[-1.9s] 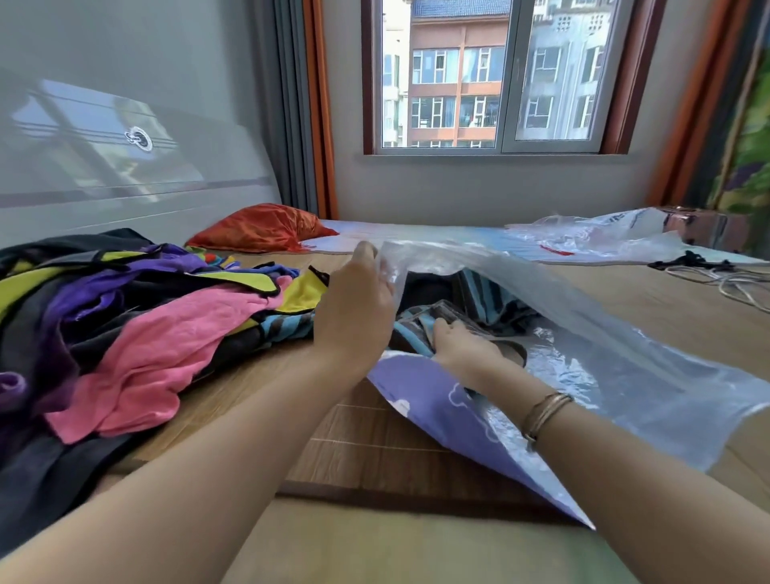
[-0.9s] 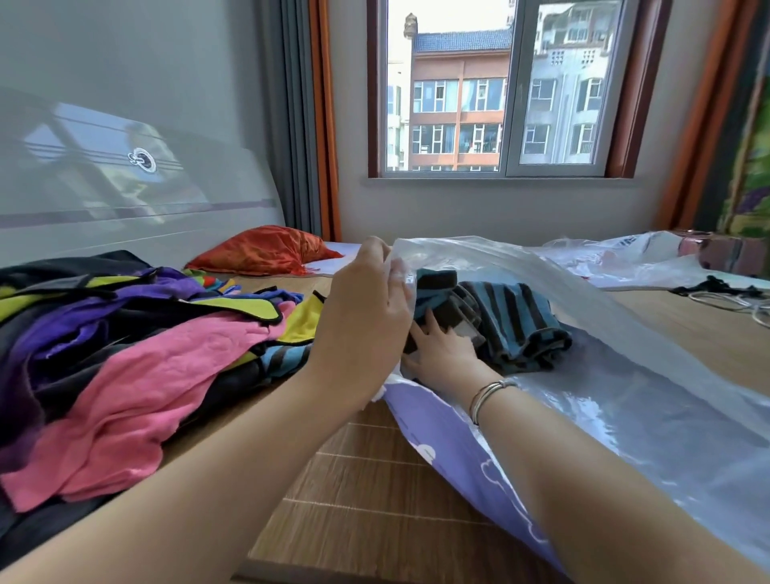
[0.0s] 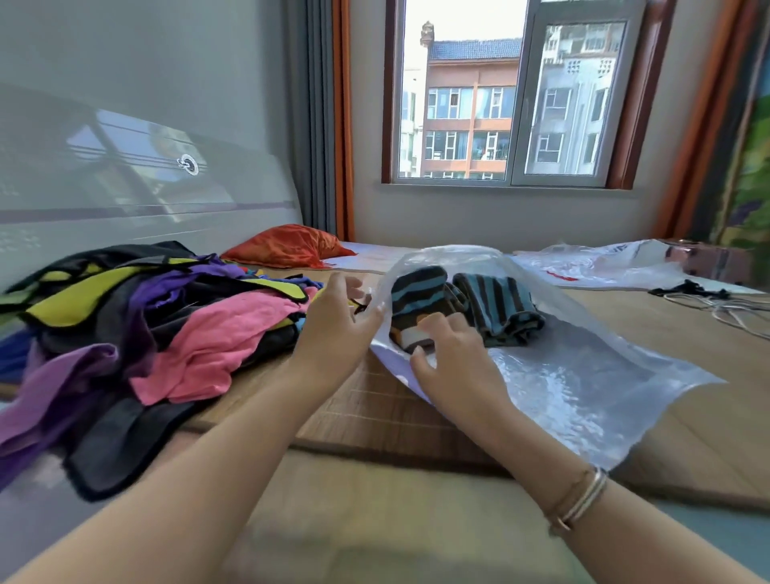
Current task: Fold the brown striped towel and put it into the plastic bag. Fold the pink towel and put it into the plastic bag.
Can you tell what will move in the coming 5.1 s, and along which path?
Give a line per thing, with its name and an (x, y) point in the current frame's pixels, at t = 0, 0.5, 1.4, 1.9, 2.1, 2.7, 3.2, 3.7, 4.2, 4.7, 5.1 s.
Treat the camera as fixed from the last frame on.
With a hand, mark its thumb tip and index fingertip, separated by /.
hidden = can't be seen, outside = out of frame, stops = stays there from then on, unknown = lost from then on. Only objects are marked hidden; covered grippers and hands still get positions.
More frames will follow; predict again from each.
clear plastic bag with purple panel: (535, 349) (513, 368) stops
pink towel: (217, 341) (217, 341) (291, 373) (355, 473) (349, 509) (361, 512) (366, 524) (382, 519) (444, 462) (418, 457) (420, 485)
left hand: (383, 298)/(364, 282) (238, 417)/(231, 398) (290, 441)/(323, 427) (300, 448)/(306, 442) (349, 449)/(336, 454) (321, 462)/(316, 453) (352, 457)/(361, 474) (246, 373)/(245, 389) (246, 346)/(239, 370) (211, 336)/(223, 344) (294, 390)/(293, 351)
right hand: (418, 343)/(418, 326) (337, 420)/(334, 415) (344, 380)/(321, 416) (349, 462)/(359, 463) (343, 507)/(339, 513) (374, 472)/(379, 485) (388, 444)/(376, 446) (585, 361)/(595, 412) (643, 353)/(636, 352) (629, 355)/(624, 358) (587, 374)/(575, 335)

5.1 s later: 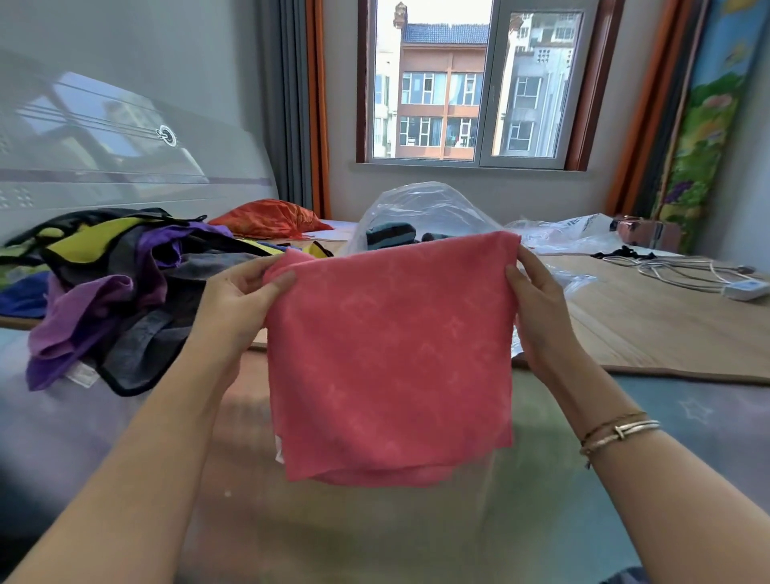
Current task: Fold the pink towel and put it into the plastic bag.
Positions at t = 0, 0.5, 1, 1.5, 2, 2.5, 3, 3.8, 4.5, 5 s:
clear plastic bag with purple panel: (431, 214) (431, 214) (431, 214) (431, 214) (431, 214) (431, 214) (431, 214) (431, 214) (456, 267) (473, 281)
pink towel: (391, 359) (387, 373) (398, 391) (396, 387) (381, 357) (377, 353) (408, 370) (443, 271) (392, 268) (400, 256)
left hand: (299, 273)/(297, 248) (291, 319)/(290, 279) (312, 369)/(285, 310) (309, 340)/(305, 343) (299, 342)/(307, 281) (292, 330)/(290, 311) (376, 295)/(376, 299) (407, 237)/(385, 236) (349, 232)/(359, 233) (373, 232)/(382, 233)
right hand: (505, 265)/(499, 242) (477, 321)/(489, 263) (476, 339)/(512, 323) (487, 335)/(501, 314) (482, 346)/(461, 287) (472, 328)/(475, 324) (427, 296)/(427, 304) (449, 269)/(445, 268) (395, 266)/(426, 250) (368, 279)/(372, 255)

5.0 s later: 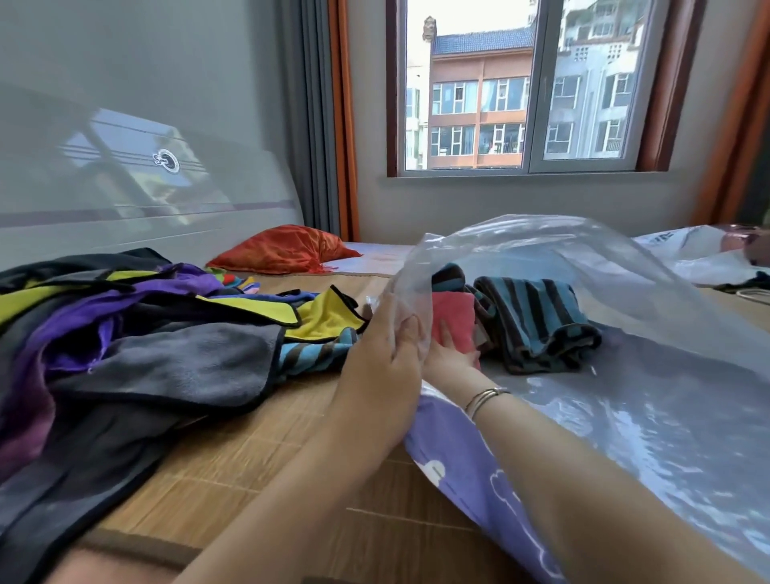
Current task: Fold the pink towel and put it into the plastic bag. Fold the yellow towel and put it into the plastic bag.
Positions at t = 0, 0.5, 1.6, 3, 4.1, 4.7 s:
clear plastic bag with purple panel: (590, 379) (611, 400) (554, 322) stops
pink towel: (452, 320) (438, 327) stops
yellow and gray towel with black trim: (180, 364) (180, 364) (180, 364) outside outside outside
left hand: (413, 318)/(431, 326) (406, 347)/(396, 345) outside/(2, 484) unknown
right hand: (403, 359)/(408, 318) (437, 393)/(427, 356) (196, 420)/(215, 418) unknown

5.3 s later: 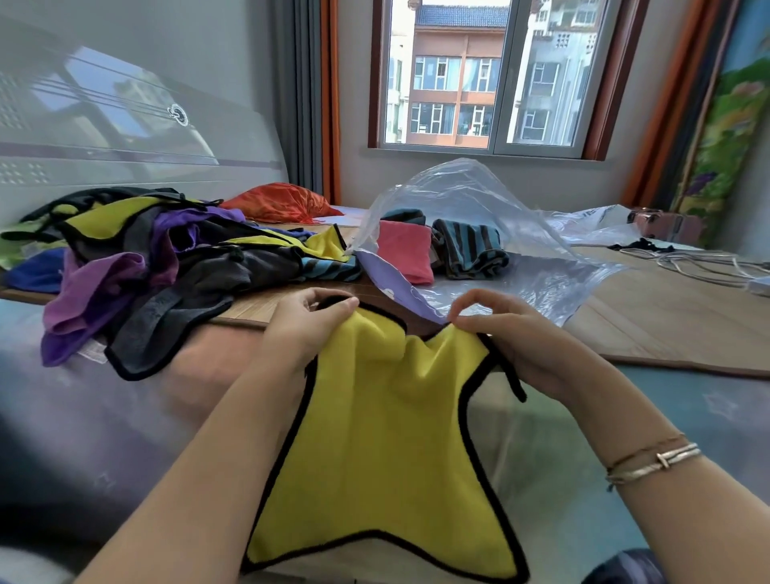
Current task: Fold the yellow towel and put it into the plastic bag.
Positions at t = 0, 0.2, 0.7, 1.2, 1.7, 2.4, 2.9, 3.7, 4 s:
yellow and gray towel with black trim: (387, 440) (394, 436) (385, 435) (410, 431) (356, 383) (363, 404) (363, 417) (377, 377) (471, 376)
left hand: (359, 298)/(357, 298) (380, 295)/(372, 290) (397, 300)/(411, 302) (405, 311)/(416, 297) (351, 285)/(363, 266) (333, 287)/(343, 267) (344, 278)/(356, 259) (321, 256)/(331, 246) (400, 294)/(421, 331)
right hand: (452, 324)/(447, 319) (442, 343)/(409, 316) (406, 314)/(438, 332) (427, 293)/(472, 323) (465, 351)/(465, 313) (492, 307)/(509, 315) (437, 365)/(445, 366) (438, 352)/(419, 340) (504, 259)/(484, 269)

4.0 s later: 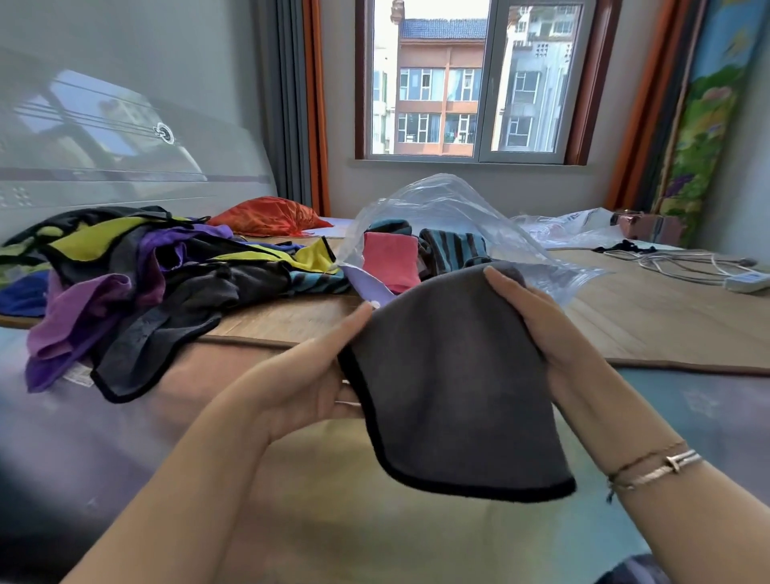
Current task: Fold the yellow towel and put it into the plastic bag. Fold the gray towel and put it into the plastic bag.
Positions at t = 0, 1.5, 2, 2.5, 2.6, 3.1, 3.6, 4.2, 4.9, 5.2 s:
yellow and gray towel with black trim: (455, 385) (421, 344) (447, 259) stops
left hand: (381, 308)/(405, 343) (354, 320)/(345, 313) (419, 235)/(414, 232) (414, 249)/(407, 223) (416, 266)/(417, 248) (404, 285)/(407, 266) (403, 277)/(406, 275) (241, 330)/(259, 311) (187, 335)/(194, 308) (190, 334)/(200, 308)
right hand: (482, 270)/(464, 280) (490, 292)/(482, 297) (464, 247)/(460, 238) (455, 246)/(483, 247) (438, 261)/(477, 234) (418, 273)/(432, 248) (420, 276)/(431, 247) (297, 297)/(290, 288) (220, 276)/(231, 258) (242, 273)/(245, 268)

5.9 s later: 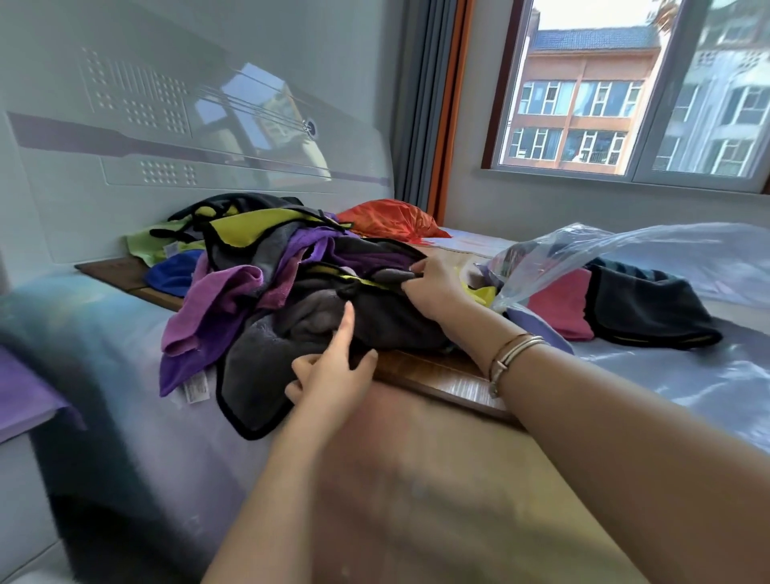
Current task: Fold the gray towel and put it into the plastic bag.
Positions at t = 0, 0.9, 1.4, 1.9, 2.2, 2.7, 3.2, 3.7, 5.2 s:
gray and yellow towel with black trim: (445, 295) (478, 346) (595, 362) (584, 450) (563, 450) (607, 463) (582, 559) (594, 539) (637, 583)
left hand: (374, 345)/(348, 297) (433, 363)/(373, 293) (588, 331)/(567, 359) (755, 495)/(704, 386) outside (670, 319)/(714, 308) (576, 321)/(596, 334) (559, 343)/(586, 363) outside
right hand: (407, 281)/(413, 267) (580, 366)/(569, 381) outside outside outside/(741, 458) outside outside outside outside

